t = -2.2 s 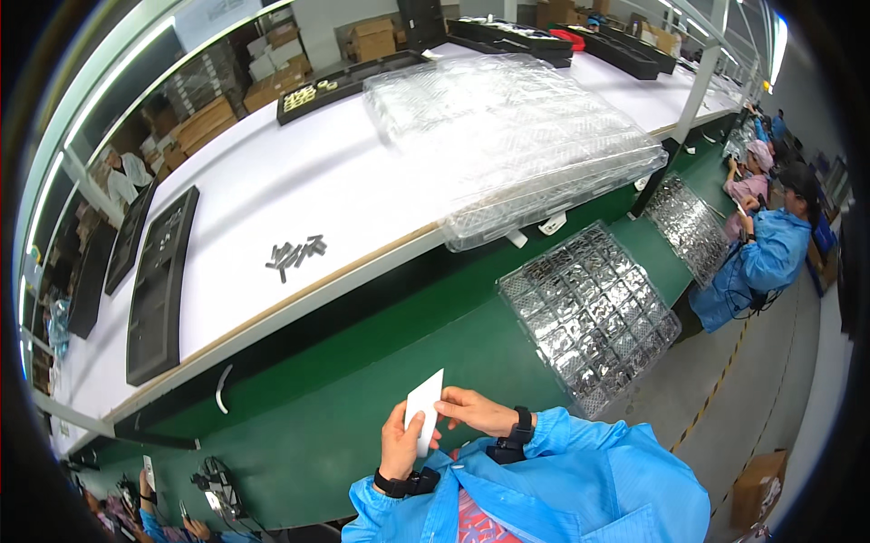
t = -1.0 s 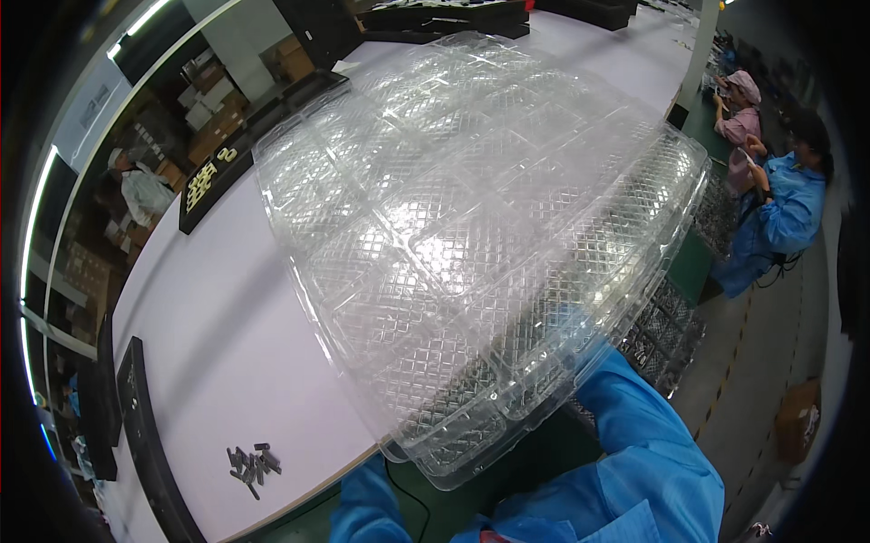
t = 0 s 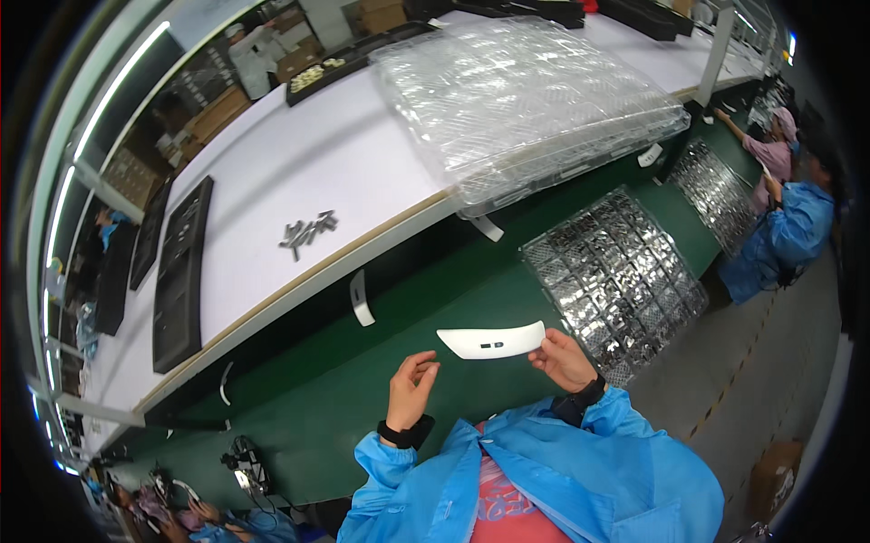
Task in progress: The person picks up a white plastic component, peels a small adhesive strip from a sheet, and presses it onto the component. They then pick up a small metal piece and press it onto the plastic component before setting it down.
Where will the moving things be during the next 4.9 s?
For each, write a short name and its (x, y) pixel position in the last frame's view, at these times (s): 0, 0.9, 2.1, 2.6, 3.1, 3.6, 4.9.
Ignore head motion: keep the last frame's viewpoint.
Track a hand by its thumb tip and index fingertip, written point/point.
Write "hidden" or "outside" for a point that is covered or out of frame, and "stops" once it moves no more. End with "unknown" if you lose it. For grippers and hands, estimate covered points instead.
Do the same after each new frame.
white curved plastic component: (491, 341) (473, 374) (478, 357) (500, 365) (494, 375) (486, 371) (477, 369)
small metal piece: hidden hidden hidden (564, 359) (498, 391) (493, 391) hidden
left hand: (433, 368)/(433, 354) (473, 368)/(487, 346) (476, 375)/(473, 355) (500, 388)/(479, 342) (500, 399)/(477, 352) (494, 397)/(475, 354) (484, 389)/(467, 348)
right hand: (544, 340)/(536, 339) (527, 377)/(516, 368) (600, 359)/(601, 358) (569, 361)/(566, 356) (510, 388)/(509, 384) (502, 385)/(502, 379) (482, 375)/(487, 331)

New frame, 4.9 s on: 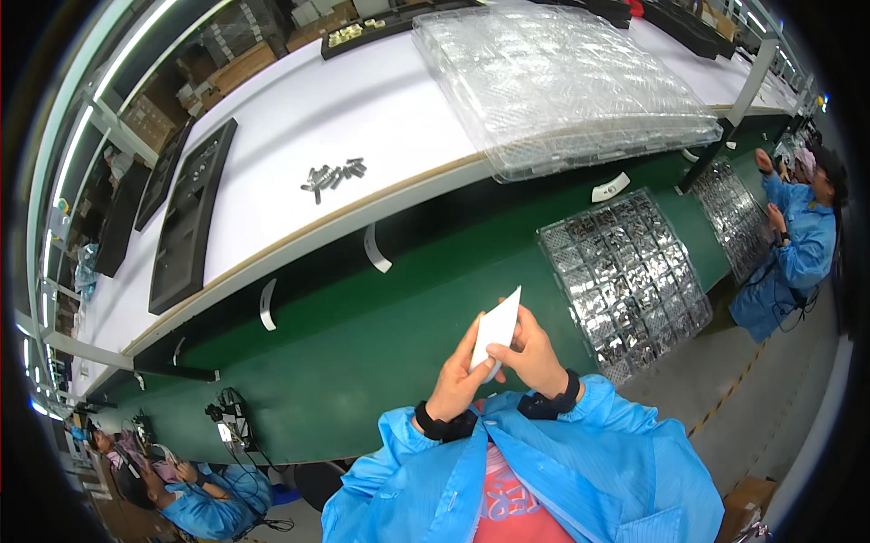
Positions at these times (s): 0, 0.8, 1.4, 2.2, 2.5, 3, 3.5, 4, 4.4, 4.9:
white curved plastic component: (495, 333) (442, 269) (391, 277) (272, 294) stops
white curved plastic component: hidden hidden hidden (525, 310) (537, 330) (509, 337) (516, 329) stops
small metal piece: hidden hidden hidden hidden hidden hidden hidden (585, 318) (549, 331) (527, 343)
left hand: (493, 359)/(481, 315) (441, 266)/(438, 255) (406, 244)/(407, 241) (492, 325)/(493, 309) (498, 352)/(497, 338) (515, 355)/(508, 337) (521, 350)/(511, 311) (527, 357)/(519, 316) (524, 355)/(512, 312) (521, 358)/(511, 313)
right hand: (493, 344)/(503, 301) (549, 265)/(551, 261) (563, 227)/(564, 226) (552, 296)/(542, 288) (570, 325)/(561, 312) (611, 347)/(614, 337) (604, 352)/(605, 351) (592, 333)/(585, 323) (558, 335)/(553, 327) (540, 341)/(534, 336)

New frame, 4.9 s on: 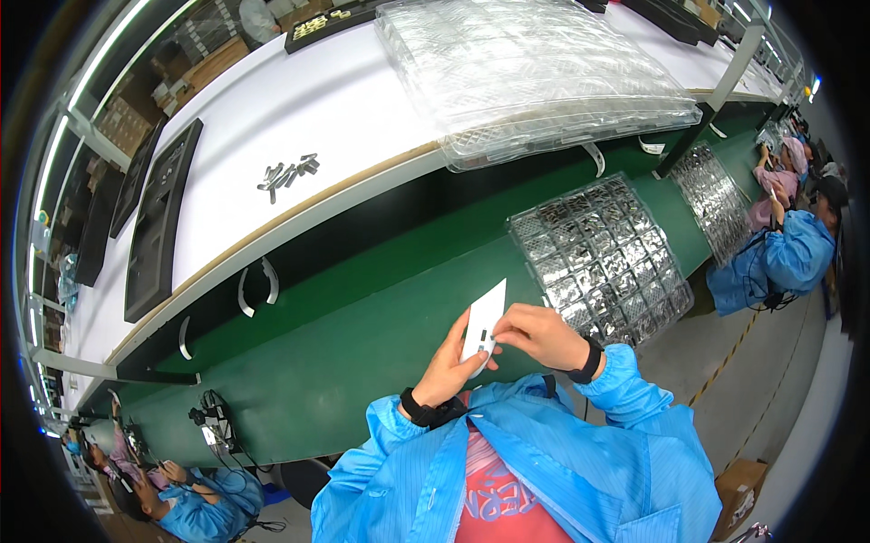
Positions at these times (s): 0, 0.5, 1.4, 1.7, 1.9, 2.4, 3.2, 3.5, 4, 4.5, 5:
white curved plastic component: (483, 326) (484, 331) (484, 334) (490, 327) (496, 330) (483, 329) (408, 295) (362, 274) (351, 273) (341, 272) (286, 283)
white curved plastic component: (595, 159) (595, 159) (595, 159) (595, 159) (595, 159) (595, 159) (595, 159) (578, 165) (552, 174) (531, 181) (510, 270)
small metal piece: (491, 337) hidden hidden hidden hidden (478, 343) (406, 310) hidden hidden hidden hidden
left hand: (487, 352)/(475, 305) (491, 355)/(485, 312) (489, 353)/(486, 316) (484, 350)/(477, 310) (488, 355)/(481, 314) (480, 349)/(477, 313) (405, 291)/(410, 288) (351, 250)/(350, 248) (419, 223)/(417, 211) (352, 267)/(335, 263) (407, 297)/(406, 284)
right hand: (504, 335)/(498, 330) (498, 342)/(495, 339) (491, 347)/(494, 332) (492, 334)/(513, 287) (490, 342)/(501, 298) (489, 327)/(481, 315) (491, 312)/(485, 307) (527, 232)/(532, 224) (485, 222)/(481, 226) (523, 258)/(526, 236) (520, 325)/(527, 289)

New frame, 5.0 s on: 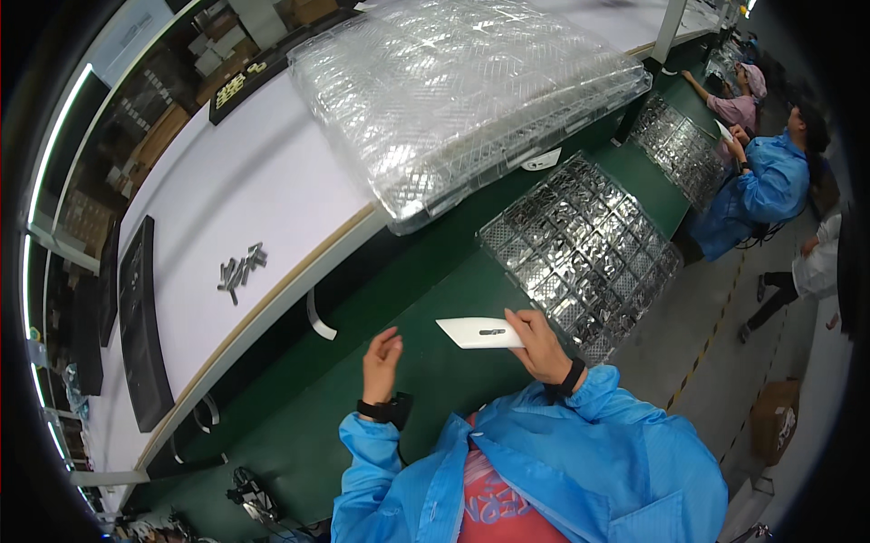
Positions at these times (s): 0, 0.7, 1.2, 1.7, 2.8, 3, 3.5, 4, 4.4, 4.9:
white curved plastic component: (480, 331) (393, 302) (391, 292) (389, 282) (290, 352) stops
white curved plastic component: (541, 160) hidden hidden (465, 260) (472, 345) (480, 335) (506, 337) (506, 351) (487, 361) (475, 359)
left hand: (397, 342)/(393, 329) (398, 299)/(383, 293) (359, 279)/(350, 272) (399, 302)/(389, 293) (461, 358)/(470, 338) (449, 345)/(456, 328) (468, 355)/(475, 343) (478, 365)/(469, 336) (494, 375)/(467, 332) (490, 372)/(461, 331)
right hand: (513, 346)/(511, 311) (492, 242)/(491, 224) (463, 211)/(465, 209) (495, 243)/(488, 234) (506, 344)/(491, 337) (543, 334)/(535, 331) (575, 337)/(574, 335) (569, 324)/(566, 315) (512, 357)/(507, 349) (493, 360)/(492, 353)

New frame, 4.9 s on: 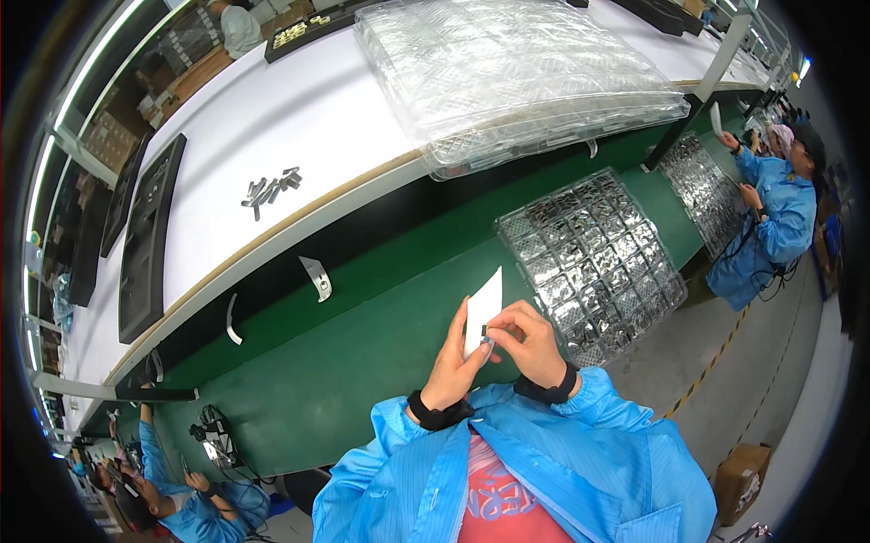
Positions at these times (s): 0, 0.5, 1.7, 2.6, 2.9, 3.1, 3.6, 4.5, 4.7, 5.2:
white curved plastic component: (483, 315) (484, 315) (467, 321) hidden hidden hidden hidden (301, 288) stops
white curved plastic component: (593, 148) (593, 148) (593, 148) hidden hidden hidden hidden hidden (463, 238) (422, 219)
left hand: (488, 345)/(468, 299) (488, 346)/(470, 302) (474, 342)/(461, 304) (384, 245)/(385, 241) (400, 238)/(398, 236) (365, 244)/(360, 241) (341, 265)/(331, 256) (416, 308)/(417, 293) (413, 320)/(413, 306) (449, 340)/(451, 328)
right hand: (494, 332)/(494, 326) (493, 334)/(495, 326) (473, 326)/(474, 303) (540, 219)/(541, 220) (565, 219)/(561, 225) (526, 212)/(528, 212) (499, 190)/(505, 176) (478, 227)/(476, 214) (484, 234)/(485, 218) (605, 337)/(608, 333)

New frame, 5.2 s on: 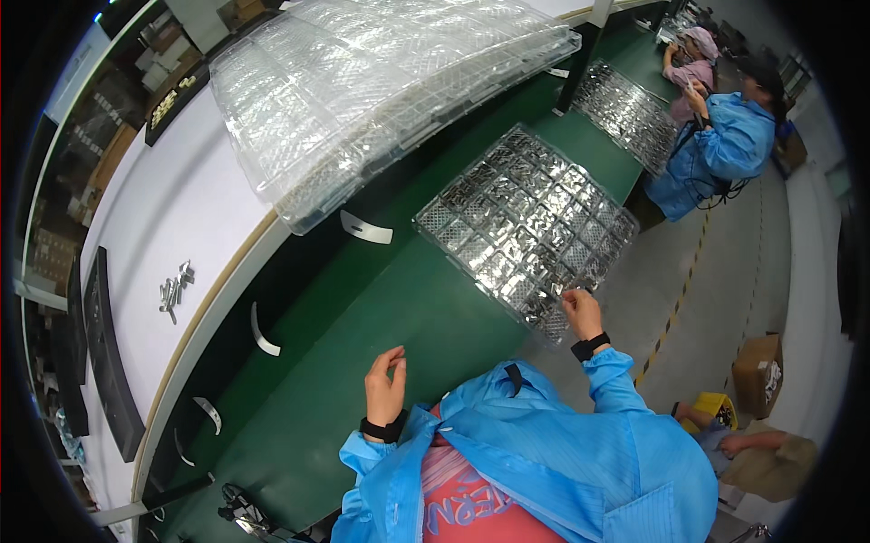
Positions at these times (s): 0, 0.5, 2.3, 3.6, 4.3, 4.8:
small metal piece: hidden hidden (414, 365) (414, 365) (404, 384) (414, 373)
left hand: (399, 362)/(398, 349) (404, 382)/(401, 369) (411, 377)/(408, 377) (414, 376)/(409, 379) (407, 391)/(406, 387) (413, 376)/(415, 376)
right hand: (564, 301)/(566, 296) (540, 302)/(542, 297) (416, 357)/(420, 353) (410, 354)/(416, 354) (406, 381)/(405, 378) (418, 371)/(416, 373)

